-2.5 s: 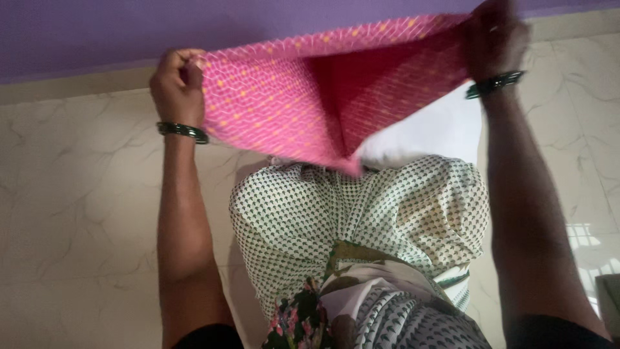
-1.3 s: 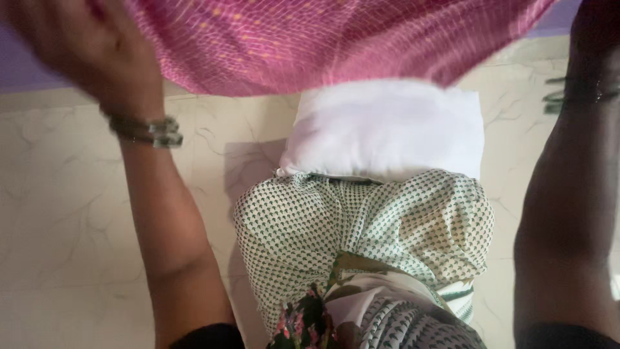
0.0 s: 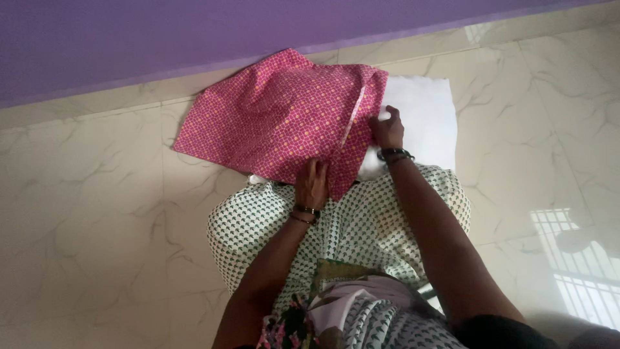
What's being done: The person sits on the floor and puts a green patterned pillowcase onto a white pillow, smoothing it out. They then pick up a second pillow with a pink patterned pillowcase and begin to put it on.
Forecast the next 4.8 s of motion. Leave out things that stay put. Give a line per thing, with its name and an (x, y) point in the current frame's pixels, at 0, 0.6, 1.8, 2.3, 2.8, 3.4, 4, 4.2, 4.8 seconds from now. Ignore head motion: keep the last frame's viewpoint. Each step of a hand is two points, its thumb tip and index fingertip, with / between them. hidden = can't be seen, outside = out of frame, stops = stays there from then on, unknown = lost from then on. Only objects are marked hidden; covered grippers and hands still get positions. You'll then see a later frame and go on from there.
pink patterned pillowcase: (286, 121) (290, 117) (284, 113) (286, 117) (277, 123) (282, 123) (272, 132) (280, 136) (284, 134)
left hand: (321, 173)/(324, 160) (322, 166)/(319, 163) (292, 129)/(291, 134) (289, 129)/(287, 132) (276, 168)/(269, 155) (273, 161)/(263, 152) (255, 166)/(252, 158) (244, 151)/(243, 144) (255, 161)/(239, 151)
right hand: (371, 118)/(388, 110) (376, 120)/(382, 108) (355, 131)/(357, 121) (348, 133)/(356, 111) (347, 87)/(351, 81) (333, 73)/(330, 65) (326, 75)/(326, 70) (322, 99)/(323, 83) (325, 93)/(321, 87)

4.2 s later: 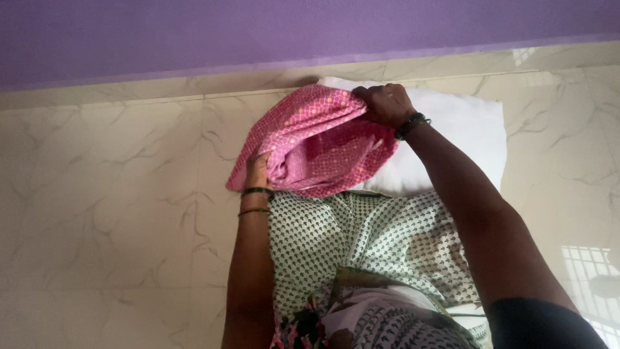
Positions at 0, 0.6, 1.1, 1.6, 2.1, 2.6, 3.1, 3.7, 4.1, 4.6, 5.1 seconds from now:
pink patterned pillowcase: (312, 141) (316, 140) (313, 142) (305, 145) (308, 146) (205, 116) (255, 148) (322, 131) (325, 127) (317, 128) (335, 130)
white pillow: (407, 141) (407, 141) (407, 141) (407, 141) (407, 141) (398, 138) (470, 151) (482, 153) (506, 164) (475, 159) (460, 151)
left hand: (275, 152)/(275, 145) (285, 163)/(271, 152) (268, 146)/(262, 135) (261, 149)/(259, 139) (251, 148)/(260, 143) (204, 102)/(205, 104) (280, 127)/(282, 125) (318, 136)/(316, 136) (311, 125)/(307, 130) (330, 118)/(328, 123) (360, 152)/(359, 146)
right hand: (357, 108)/(360, 92) (361, 102)/(358, 96) (346, 101)/(346, 92) (338, 107)/(339, 94) (332, 103)/(331, 85) (339, 188)/(325, 143) (390, 183)/(394, 136) (372, 164)/(377, 138) (460, 166)/(445, 134) (445, 201)/(430, 175) (403, 160)/(390, 134)

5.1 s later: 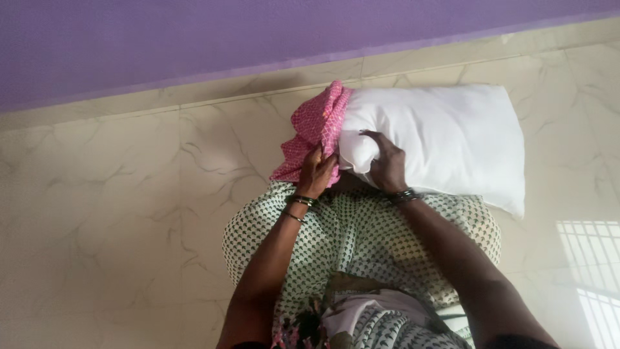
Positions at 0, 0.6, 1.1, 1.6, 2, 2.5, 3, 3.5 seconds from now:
pink patterned pillowcase: (312, 133) (317, 129) (308, 134) (309, 136) (310, 138) (314, 138) (305, 152) (346, 136)
white pillow: (431, 143) (429, 141) (422, 142) (419, 143) (423, 140) (430, 146) (462, 154) (468, 144)
left hand: (337, 153)/(336, 147) (349, 176)/(348, 151) (341, 158)/(348, 139) (346, 176)/(335, 153) (345, 185)/(332, 162) (346, 173)/(331, 152) (376, 119)/(369, 117) (421, 173)/(426, 160)
right hand: (380, 157)/(365, 132) (368, 143)/(360, 131) (340, 172)/(333, 158) (321, 176)/(314, 154) (360, 120)/(368, 102) (364, 130)/(382, 109) (364, 179)/(374, 154) (374, 156)/(383, 140)

